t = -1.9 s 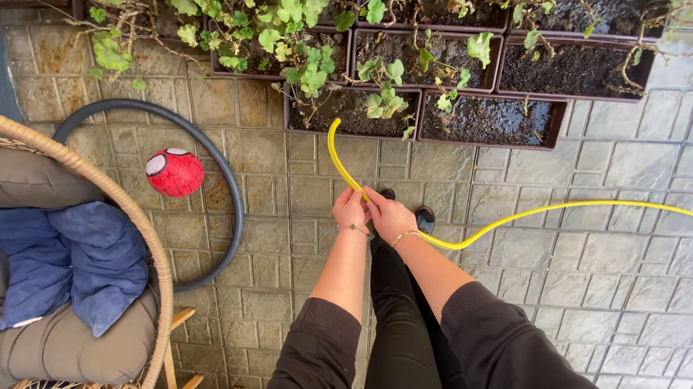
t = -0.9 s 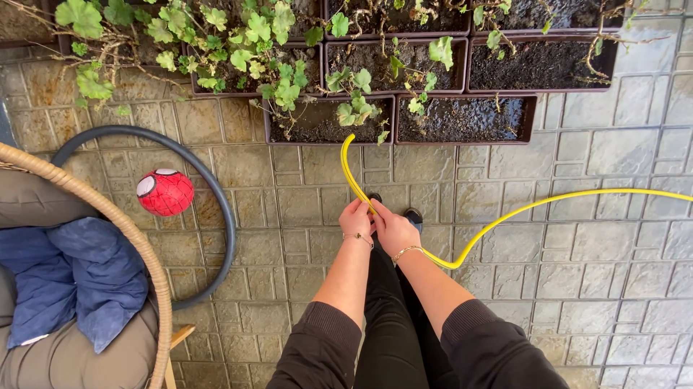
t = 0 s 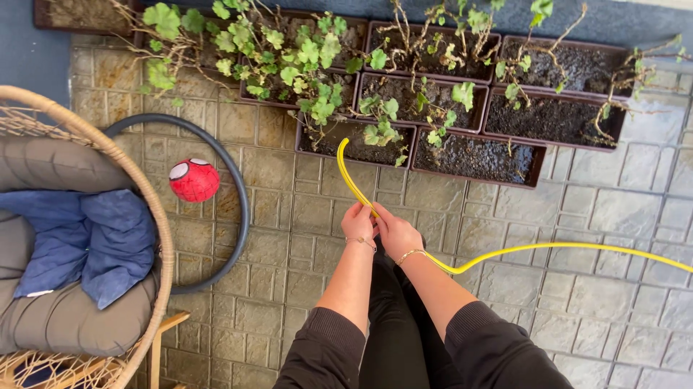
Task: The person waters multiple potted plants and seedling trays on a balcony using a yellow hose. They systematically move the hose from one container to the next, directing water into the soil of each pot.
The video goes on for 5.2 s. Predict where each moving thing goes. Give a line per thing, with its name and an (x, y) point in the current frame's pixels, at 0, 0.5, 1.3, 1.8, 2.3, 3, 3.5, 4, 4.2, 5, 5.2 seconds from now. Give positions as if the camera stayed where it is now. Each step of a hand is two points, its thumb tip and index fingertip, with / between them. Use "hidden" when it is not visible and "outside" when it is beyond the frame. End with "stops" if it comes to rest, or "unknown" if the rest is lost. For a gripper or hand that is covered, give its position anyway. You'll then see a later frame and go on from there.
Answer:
yellow garden hose: (362, 199) (332, 173) (281, 135) (266, 120) (269, 115) (259, 123) (249, 135) (237, 143) (230, 144) (206, 138) (206, 136)
left hand: (371, 203)/(363, 202) (342, 176)/(336, 175) (294, 143)/(293, 144) (281, 129)/(279, 129) (282, 123)/(282, 125) (273, 132)/(274, 133) (264, 142)/(265, 145) (254, 152)/(254, 156) (246, 152)/(247, 155) (220, 143)/(222, 149) (221, 141)/(221, 146)
right hand: (377, 220)/(371, 204) (340, 190)/(338, 175) (269, 143)/(273, 129) (249, 123)/(254, 112) (254, 120)/(260, 110) (244, 127)/(248, 116) (237, 138)/(239, 127) (225, 145)/(227, 135) (218, 146)/(221, 137) (200, 141)/(198, 132) (200, 138)/(198, 129)

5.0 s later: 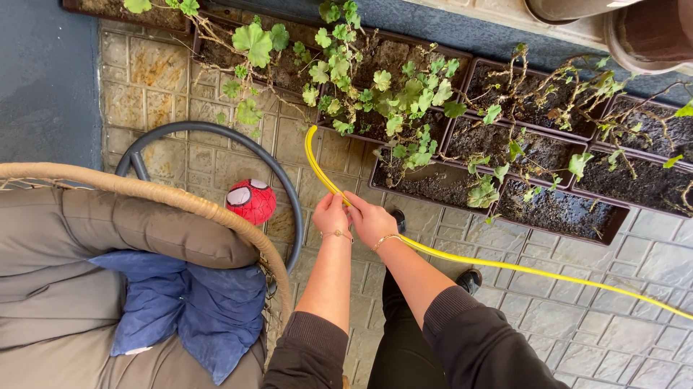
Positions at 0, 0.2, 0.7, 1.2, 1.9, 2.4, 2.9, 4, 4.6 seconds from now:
yellow garden hose: (336, 191) (335, 189) (337, 188) (350, 178) (385, 182) (414, 188) (401, 165) (323, 109) (332, 102)
left hand: (340, 191)/(333, 192) (340, 188)/(332, 189) (341, 189)/(335, 188) (353, 179)/(347, 178) (385, 182)/(377, 180) (411, 189)/(399, 186) (403, 166)/(388, 164) (329, 115)/(322, 117) (339, 108)/(331, 110)
right hand: (352, 210)/(344, 194) (352, 206)/(345, 191) (355, 206)/(347, 190) (367, 196)/(361, 179) (405, 206)/(400, 187) (440, 221)/(435, 199) (426, 198)/(421, 173) (335, 128)/(332, 111) (345, 124)/(342, 104)

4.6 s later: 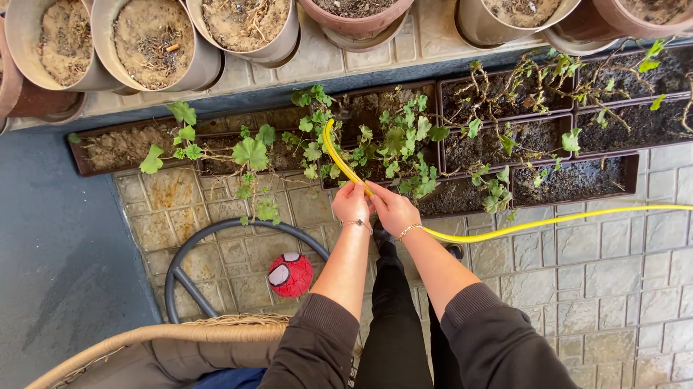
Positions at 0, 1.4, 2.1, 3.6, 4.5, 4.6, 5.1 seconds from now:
yellow garden hose: (356, 180) (403, 166) (423, 167) (389, 199) (322, 237) (318, 241) (300, 254)
left hand: (361, 181)/(354, 182) (405, 167)/(395, 166) (424, 168)/(412, 165) (393, 198)/(383, 197) (330, 234)/(325, 233) (326, 236)/(322, 236) (309, 246)/(306, 246)
right hand: (375, 199)/(367, 183) (418, 190)/(418, 172) (440, 192)/(440, 173) (406, 222)/(402, 204) (337, 255)/(329, 241) (333, 259)/(325, 245) (315, 276)/(305, 260)

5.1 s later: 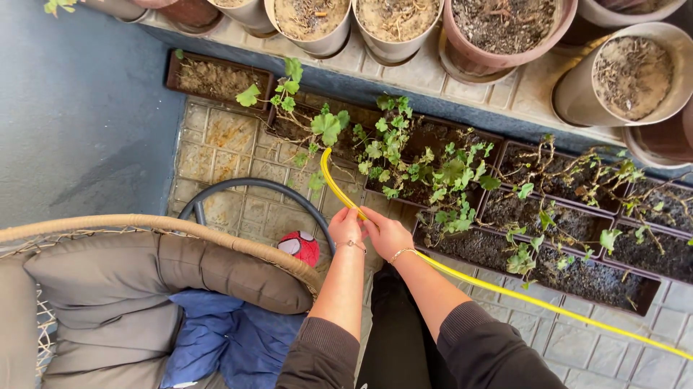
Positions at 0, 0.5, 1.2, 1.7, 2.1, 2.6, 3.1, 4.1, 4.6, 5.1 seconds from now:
yellow garden hose: (352, 205) (319, 191) (268, 156) (263, 154) (270, 153) (286, 161) (305, 170) (289, 166) (268, 160) (269, 158)
left hand: (356, 206)/(350, 206) (325, 191)/(318, 192) (276, 158)/(272, 161) (273, 157)/(269, 160) (279, 156)/(275, 157) (295, 164)/(292, 166) (316, 177)/(312, 178) (302, 173)/(299, 175) (285, 165)/(282, 167) (285, 163)/(281, 166)
right hand: (367, 222)/(361, 208) (330, 204)/(325, 191) (269, 161)/(264, 150) (265, 159)/(262, 150) (273, 159)/(270, 147) (284, 166)/(282, 155) (302, 174)/(301, 163) (282, 171)/(283, 160) (260, 165)/(260, 154) (265, 164)/(265, 153)

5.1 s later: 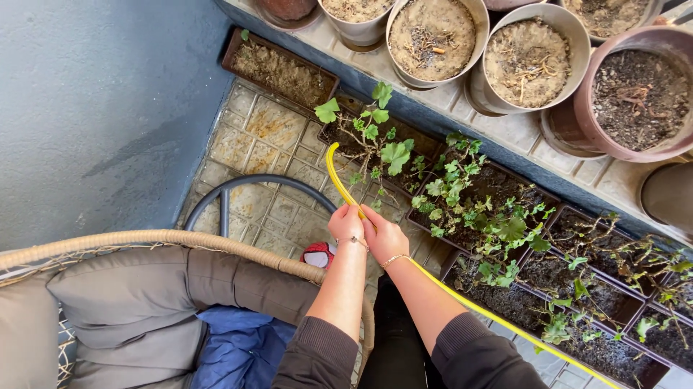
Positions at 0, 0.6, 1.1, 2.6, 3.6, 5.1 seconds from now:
yellow garden hose: (352, 202) (322, 169) (297, 151) (317, 173) (279, 150) (294, 174)
left hand: (358, 204)/(350, 203) (323, 166)/(318, 166) (302, 150)/(296, 150) (288, 148)/(282, 147) (208, 97)/(206, 96) (213, 112)/(214, 110)
right hand: (363, 221)/(361, 206) (330, 180)/(326, 166) (298, 161)/(296, 146) (353, 214)/(354, 200) (332, 200)/(331, 184) (366, 245)/(364, 230)

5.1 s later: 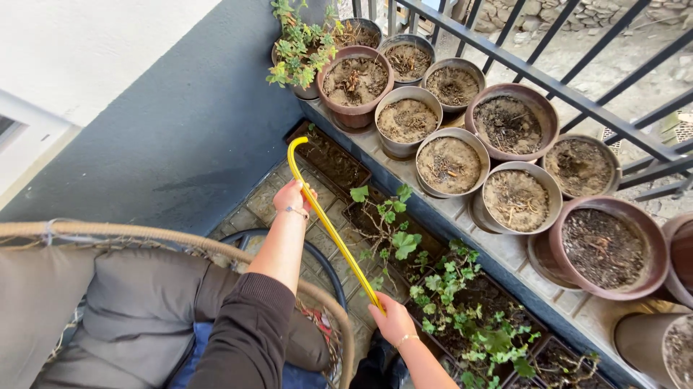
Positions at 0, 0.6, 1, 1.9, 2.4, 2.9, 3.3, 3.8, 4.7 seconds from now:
yellow garden hose: (337, 239) (345, 250) (325, 213) (292, 133) (295, 132) (302, 138) stops
left hand: (299, 182)/(299, 180) (300, 183)/(296, 180) (291, 156)/(287, 154) (265, 88)/(264, 90) (270, 91)/(270, 93) (277, 96)/(277, 97) (278, 97)/(277, 99) stops
right hand: (371, 307)/(372, 295) (366, 318)/(377, 310) (340, 245)/(338, 251) (304, 159)/(302, 152) (304, 156)/(303, 150) (310, 162)/(310, 156) (311, 162)/(312, 157) stops

